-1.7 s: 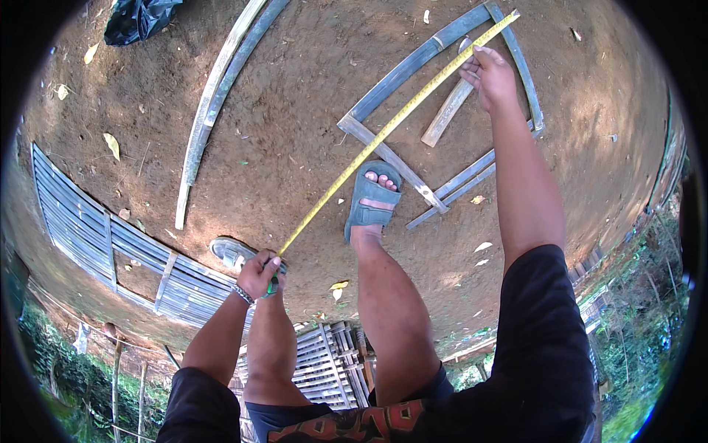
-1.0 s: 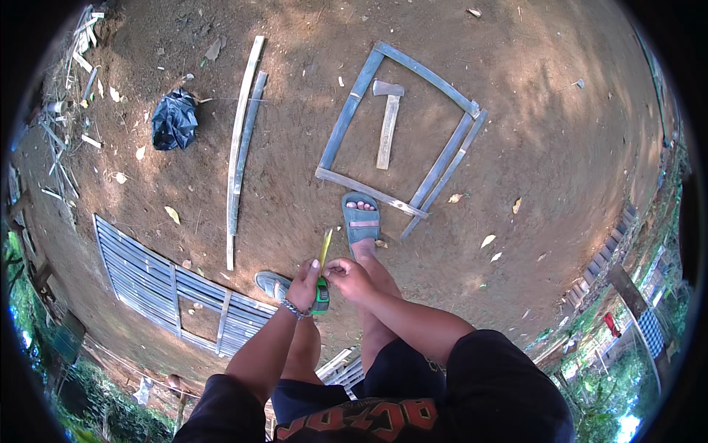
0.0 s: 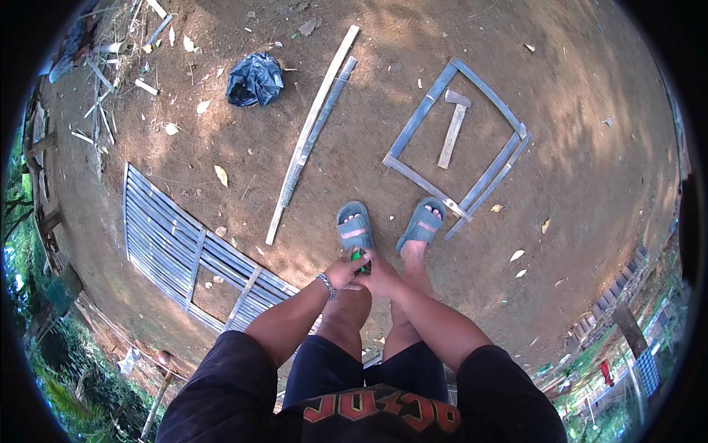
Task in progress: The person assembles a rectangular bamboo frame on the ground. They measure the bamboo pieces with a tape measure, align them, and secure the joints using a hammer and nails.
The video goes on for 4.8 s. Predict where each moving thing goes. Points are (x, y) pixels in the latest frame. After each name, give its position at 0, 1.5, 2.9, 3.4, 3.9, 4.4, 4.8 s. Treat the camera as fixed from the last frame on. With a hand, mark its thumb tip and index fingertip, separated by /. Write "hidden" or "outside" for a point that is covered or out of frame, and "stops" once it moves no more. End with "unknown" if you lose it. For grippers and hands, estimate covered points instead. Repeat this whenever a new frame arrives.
green tape measure: (361, 261) (381, 62) stops
left hand: (366, 256)/(356, 248) (386, 160)/(379, 156) (387, 155)/(382, 152) (385, 154)/(380, 151) (387, 153)/(383, 150) (388, 155)/(381, 151) (380, 158)/(373, 155)
right hand: (355, 274)/(363, 250) (397, 169)/(398, 157) (398, 166)/(400, 155) stops

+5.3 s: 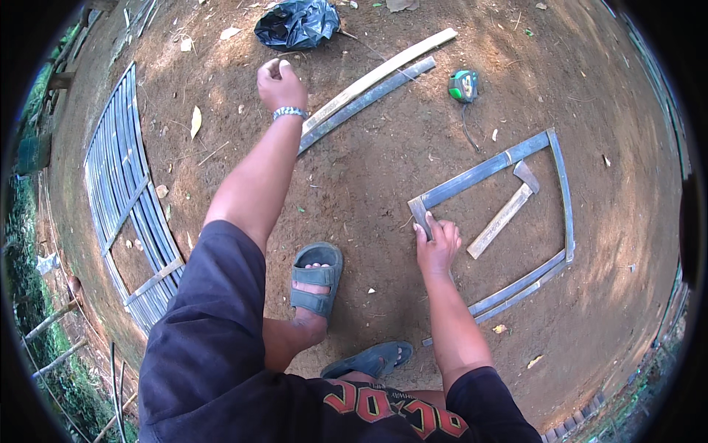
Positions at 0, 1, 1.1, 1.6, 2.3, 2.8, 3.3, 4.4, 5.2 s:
short bamboo slat: (431, 238) (444, 269) stops
left hand: (288, 61)/(283, 65) (312, 28)/(306, 20) (312, 27)/(306, 19) (304, 26)/(299, 21) (273, 56)/(271, 55) (407, 202)/(407, 199) (410, 208)/(408, 205) stops

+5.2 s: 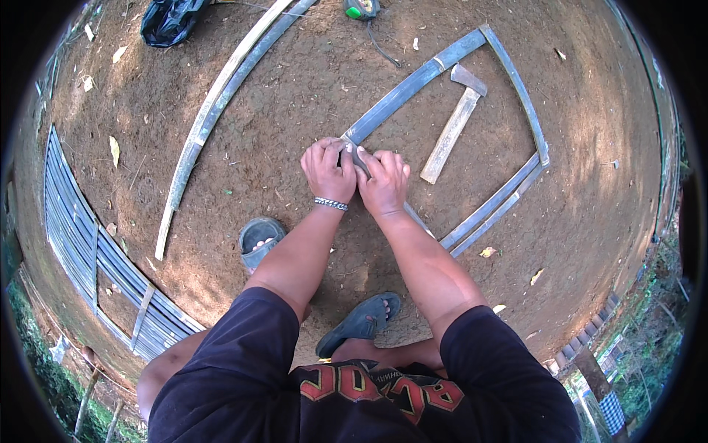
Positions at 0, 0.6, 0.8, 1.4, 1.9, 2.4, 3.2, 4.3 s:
short bamboo slat: (404, 205) (405, 205) (404, 205) (407, 205) (380, 166) (380, 164) (377, 165) hidden
left hand: (346, 150)/(342, 145) (347, 151)/(343, 146) (347, 152)/(344, 147) (351, 153)/(348, 147) (365, 150)/(358, 145) (367, 149)/(360, 144) (363, 150)/(356, 146) (346, 153)/(343, 147)
right hand: (357, 170)/(360, 153) (358, 171)/(360, 152) (358, 171)/(360, 153) (362, 171)/(363, 152) (373, 162)/(374, 146) (376, 158)/(377, 144) (373, 161)/(372, 147) (358, 171)/(360, 156)

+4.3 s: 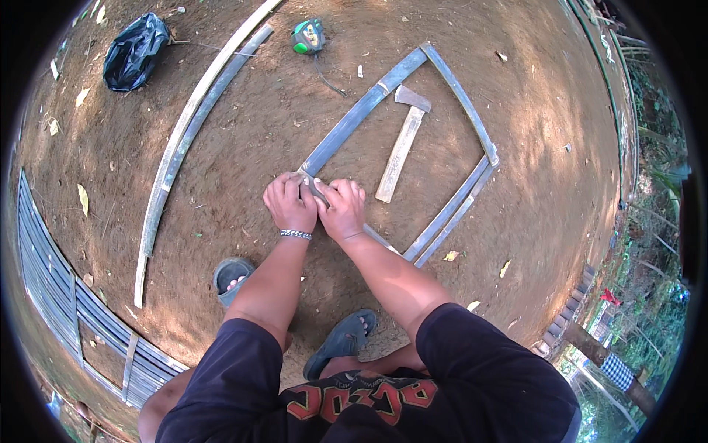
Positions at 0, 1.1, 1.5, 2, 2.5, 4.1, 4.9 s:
short bamboo slat: hidden (355, 218) (365, 229) (365, 229) (364, 232) (355, 225) (349, 227)
left hand: (303, 185)/(300, 179) (203, 137)/(196, 136) (107, 237)/(105, 235) (246, 149)/(241, 145) (324, 159)/(325, 161) (277, 124)/(276, 122) (310, 143)/(305, 127)
right hand: (316, 199)/(316, 185) (356, 226)/(348, 199) (466, 228)/(470, 209) (458, 266)/(451, 256) (345, 228)/(342, 224) (334, 220)/(339, 215) (373, 193)/(390, 182)

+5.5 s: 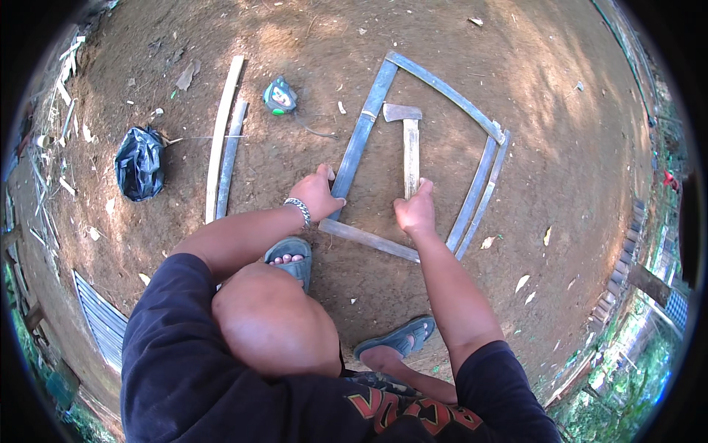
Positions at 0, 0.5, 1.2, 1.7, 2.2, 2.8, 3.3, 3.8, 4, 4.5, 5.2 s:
wooden-handled hatchet: (410, 153) (427, 175) (424, 201) stops
long wide bamboo slat: (358, 137) (354, 140) (404, 126) (430, 168) (417, 164) (406, 180) (398, 190) (400, 218) (389, 209) (380, 205) (377, 201)
short bamboo slat: (450, 92) (450, 92) (497, 105) (515, 168) (507, 208) (501, 230) (482, 223) (486, 225) (485, 218) (476, 230) (431, 239)
left hand: (339, 202)/(326, 180) (345, 185)/(350, 169) (332, 201)/(342, 192) (321, 212)/(314, 224) (312, 191)/(297, 190) (310, 205)/(295, 203) (339, 208)/(329, 196) (356, 234)/(347, 234) (358, 215)/(346, 229) (353, 210)/(337, 222) (344, 202)/(326, 212)
right hand: (398, 198)/(421, 182) (416, 220)/(429, 207) (451, 191)/(493, 178) (502, 191)/(505, 191) (517, 226)/(508, 241) (513, 240)/(507, 261) (493, 244)/(485, 252) (493, 248)/(487, 248) (490, 245)/(493, 243) (480, 257)/(466, 261) (436, 262)/(442, 261)

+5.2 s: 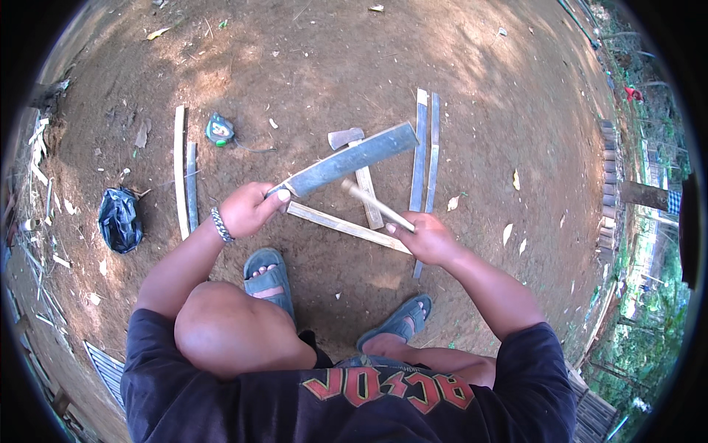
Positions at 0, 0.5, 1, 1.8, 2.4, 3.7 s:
long wide bamboo slat: (304, 183) (267, 164) (238, 168) stops
short bamboo slat: (393, 216) (377, 196) (302, 196) (313, 180) (295, 230) (245, 167)
left hand: (285, 196)/(275, 212) (267, 183)/(258, 165) (303, 179)/(315, 182) (311, 197)/(319, 160) (307, 231)/(317, 239) (224, 141)/(247, 135)
right hand: (390, 228)/(400, 228) (386, 220)/(393, 201) (309, 215)/(320, 180) (349, 156)/(347, 156) (359, 209)/(345, 190) (357, 203)/(346, 198)

